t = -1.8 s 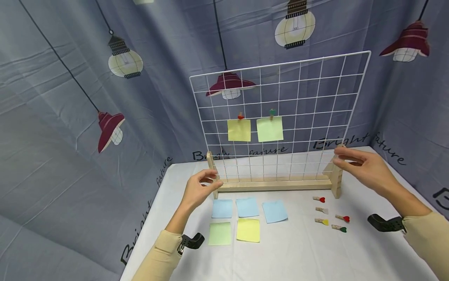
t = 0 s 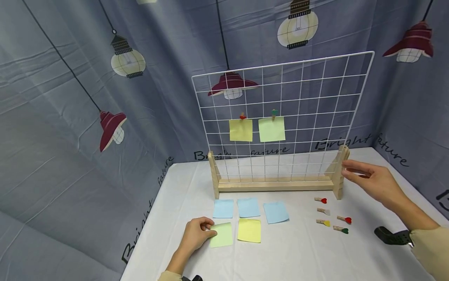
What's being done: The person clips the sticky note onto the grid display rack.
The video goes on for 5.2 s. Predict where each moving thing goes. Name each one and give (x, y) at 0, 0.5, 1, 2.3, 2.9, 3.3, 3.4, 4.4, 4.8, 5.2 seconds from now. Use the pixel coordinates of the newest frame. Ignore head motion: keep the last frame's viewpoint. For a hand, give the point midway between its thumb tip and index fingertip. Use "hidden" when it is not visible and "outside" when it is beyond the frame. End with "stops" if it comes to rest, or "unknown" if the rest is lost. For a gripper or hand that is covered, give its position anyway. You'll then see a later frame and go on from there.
light green sticky note: (222, 235) (220, 235) (220, 219) (232, 187) (233, 183) (232, 183) (233, 183) (242, 181) (248, 178) (253, 173)
wooden clip with red heart: (344, 219) (344, 219) (344, 219) (344, 219) (344, 219) (344, 219) (344, 219) (345, 192) (339, 175) (335, 164)
left hand: (221, 229) (221, 229) (219, 213) (231, 180) (231, 177) (230, 177) (231, 177) (240, 174) (246, 171) (251, 165)
right hand: (348, 167) (348, 168) (347, 175) (351, 204) (353, 215) (352, 220) (353, 220) (353, 189) (347, 173) (343, 163)

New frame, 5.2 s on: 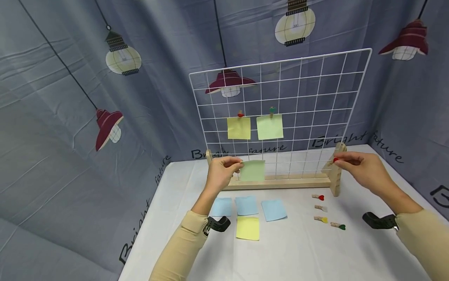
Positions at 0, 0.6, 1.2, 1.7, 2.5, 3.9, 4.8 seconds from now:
light green sticky note: (252, 171) (277, 158) (290, 149) (302, 140) (305, 128) (305, 124) (306, 124)
wooden clip with red heart: (333, 162) (324, 142) (318, 132) (318, 120) (314, 112) (308, 110) (308, 110)
left hand: (249, 163) (272, 149) (287, 140) (297, 131) (301, 119) (300, 116) (296, 127)
right hand: (340, 160) (332, 140) (328, 129) (327, 117) (324, 107) (316, 106) (320, 121)

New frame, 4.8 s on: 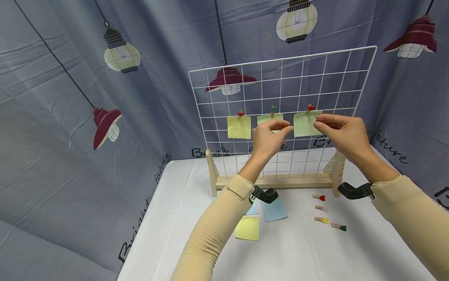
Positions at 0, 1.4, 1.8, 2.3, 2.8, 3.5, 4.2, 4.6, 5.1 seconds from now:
left hand: (297, 126) (245, 157) (229, 164) (224, 177) (223, 191) (223, 199) (221, 200) stops
right hand: (322, 120) (334, 153) (339, 160) (339, 162) (340, 162) (341, 164) (342, 167) stops

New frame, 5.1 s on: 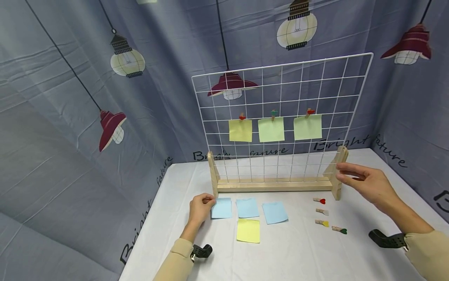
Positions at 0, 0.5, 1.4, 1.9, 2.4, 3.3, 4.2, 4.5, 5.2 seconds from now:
light blue sticky note: (221, 208) (221, 200) (223, 192) (224, 189) (224, 189) (225, 189) (226, 188) (227, 187) (229, 185)
wooden clip with green heart: (340, 230) (340, 230) (340, 230) (340, 230) (340, 230) (342, 227) (334, 193) (321, 189) (290, 175)
left hand: (221, 200) (220, 192) (221, 182) (222, 180) (222, 180) (223, 180) (224, 179) (225, 178) (228, 176)
right hand: (342, 172) (344, 175) (346, 195) (348, 212) (348, 223) (351, 225) (342, 194) (328, 187) (298, 175)

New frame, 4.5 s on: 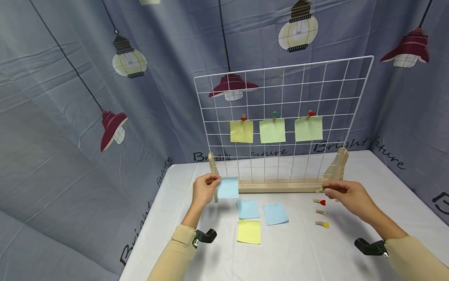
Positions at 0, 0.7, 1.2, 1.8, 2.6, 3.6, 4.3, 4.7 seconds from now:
light blue sticky note: (228, 187) (230, 185) (231, 182) (229, 175) (230, 170) (230, 167) stops
wooden clip with green heart: (322, 190) (291, 176) (271, 170) (249, 163) (237, 156) (235, 155) stops
left hand: (226, 179) (229, 177) (228, 173) (225, 167) (226, 162) stops
right hand: (328, 188) (298, 176) (279, 168) (257, 162) (243, 155) (238, 154) stops

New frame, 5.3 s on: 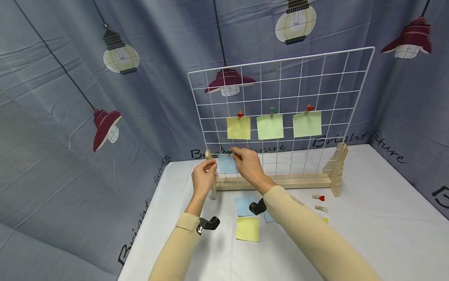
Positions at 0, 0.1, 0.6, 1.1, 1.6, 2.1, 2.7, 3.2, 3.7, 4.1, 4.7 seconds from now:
left hand: (222, 162) (222, 164) (226, 170) (229, 177) (231, 181) (231, 182) (239, 191) (246, 205) (248, 213) (248, 217) (249, 224)
right hand: (237, 153) (239, 155) (253, 165) (275, 170) (307, 175) (328, 180) (333, 181) (335, 182) (338, 183) (338, 184) (337, 187)

